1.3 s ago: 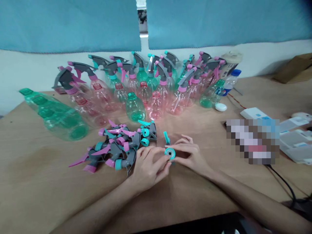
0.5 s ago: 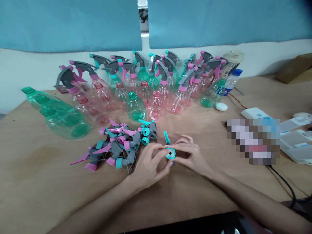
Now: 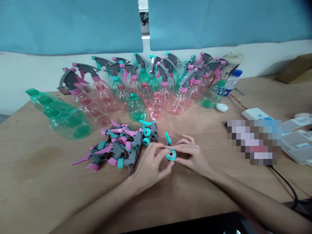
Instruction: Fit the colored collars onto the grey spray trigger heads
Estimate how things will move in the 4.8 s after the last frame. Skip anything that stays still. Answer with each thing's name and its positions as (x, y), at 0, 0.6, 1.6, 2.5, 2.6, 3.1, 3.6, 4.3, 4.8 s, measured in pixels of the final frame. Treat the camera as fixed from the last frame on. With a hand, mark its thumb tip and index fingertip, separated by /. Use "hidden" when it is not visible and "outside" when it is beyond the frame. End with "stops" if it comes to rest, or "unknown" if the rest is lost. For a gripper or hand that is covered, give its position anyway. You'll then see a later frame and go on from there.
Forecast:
grey spray head with teal collar: (171, 150) (171, 150) (167, 164) (173, 159) (181, 147) (190, 126) (194, 124) stops
grey spray head with teal collar: (151, 131) (151, 131) (151, 131) (151, 131) (151, 131) (151, 131) (178, 147) (188, 164) (177, 155)
left hand: (170, 162)/(172, 153) (168, 162)/(171, 152) (169, 165)/(170, 160) (168, 161)/(173, 154) (162, 152)/(168, 145) (149, 135)/(146, 130) (174, 150)/(180, 142) (180, 160)/(190, 160) (171, 156)/(179, 154)
right hand: (172, 159)/(167, 148) (172, 158)/(168, 149) (168, 173)/(165, 161) (172, 166)/(168, 156) (179, 154)/(176, 145) (186, 133)/(184, 126) (184, 163)/(178, 143) (193, 179)/(181, 169) (175, 166)/(176, 156)

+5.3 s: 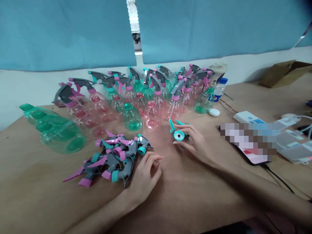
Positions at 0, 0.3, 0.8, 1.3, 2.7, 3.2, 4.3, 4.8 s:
grey spray head with teal collar: (179, 134) (179, 133) (183, 132) (164, 150) (166, 149) (165, 150) (164, 154) (164, 153)
left hand: (159, 165)/(163, 162) (158, 164)/(162, 161) (158, 165)/(162, 161) (160, 164)/(161, 154) (161, 166)/(164, 152) (160, 160)/(163, 154) (164, 162)/(163, 163) (164, 163)/(162, 157)
right hand: (176, 143)/(176, 134) (175, 141)/(176, 134) (178, 139)/(178, 133) (164, 159)/(161, 151) (165, 156)/(164, 151) (165, 156)/(164, 153) (165, 162)/(162, 156) (166, 160)/(162, 154)

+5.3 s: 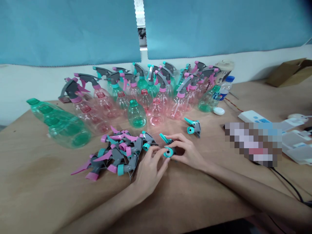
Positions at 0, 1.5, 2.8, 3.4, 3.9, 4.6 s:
left hand: (166, 159)/(168, 152) (166, 161)/(170, 149) (163, 163)/(169, 152) (167, 161)/(168, 155) (166, 160)/(166, 158) (165, 160)/(166, 163)

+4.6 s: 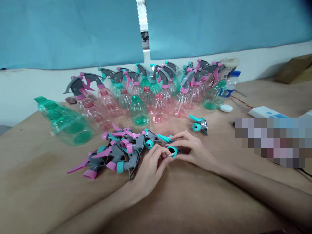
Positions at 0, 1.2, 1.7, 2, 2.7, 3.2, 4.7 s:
left hand: (169, 157)/(170, 160) (168, 155)/(167, 155) (168, 155)/(168, 158) (168, 155)/(168, 157) (166, 156)/(168, 155) (166, 155)/(169, 154) (172, 162)/(175, 157)
right hand: (173, 157)/(168, 148) (172, 160)/(167, 149) (172, 165)/(166, 152) (172, 165)/(166, 151) (172, 161)/(166, 150) (172, 159)/(167, 149) (174, 157)/(169, 147)

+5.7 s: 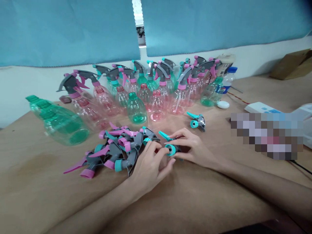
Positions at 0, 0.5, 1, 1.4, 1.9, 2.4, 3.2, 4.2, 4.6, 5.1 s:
grey spray head with teal collar: (173, 147) (173, 146) (172, 148) (175, 143) (218, 118) (212, 128) hidden (214, 129) stops
grey spray head with teal collar: (149, 136) (149, 136) (149, 136) (149, 136) (149, 136) (149, 136) (162, 132) (151, 152) (167, 177) (162, 156)
grey spray head with pink collar: (136, 140) (136, 140) (136, 140) (136, 140) hidden hidden hidden hidden (147, 139) (147, 138)
left hand: (171, 159)/(170, 154) (170, 158)/(170, 150) (170, 159)/(169, 152) (165, 155)/(167, 150) (149, 145)/(145, 137) (150, 143)/(145, 137) (161, 140)/(162, 130) (140, 168)/(146, 160) (154, 194)/(167, 191) (159, 165)/(154, 157)
right hand: (172, 154)/(167, 146) (172, 154)/(167, 146) (171, 156)/(166, 147) (172, 151)/(169, 143) (216, 124)/(213, 118) (205, 135)/(203, 129) (195, 149)/(190, 132) (162, 149)/(155, 144) (153, 146)/(146, 139) (163, 173)/(161, 160)

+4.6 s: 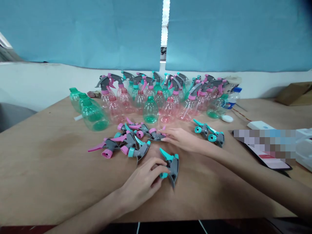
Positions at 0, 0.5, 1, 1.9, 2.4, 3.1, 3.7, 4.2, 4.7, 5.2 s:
grey spray head with teal collar: (171, 167) (169, 151) (179, 144) (181, 142) (177, 142) (177, 143) (177, 144) stops
left hand: (160, 176)/(172, 174) (167, 156)/(162, 149) (181, 152)/(181, 147) (175, 149)/(183, 142) (177, 148)/(178, 142) (176, 149)/(177, 145) (177, 150)/(173, 148) (178, 149)/(174, 149) (179, 149)/(175, 149) (179, 149)/(174, 152)
right hand: (163, 140)/(157, 134) (169, 162)/(167, 153) (179, 150)/(176, 144) (180, 147)/(176, 141) (179, 150)/(174, 141) (179, 151)/(174, 143) (178, 151)/(174, 145) stops

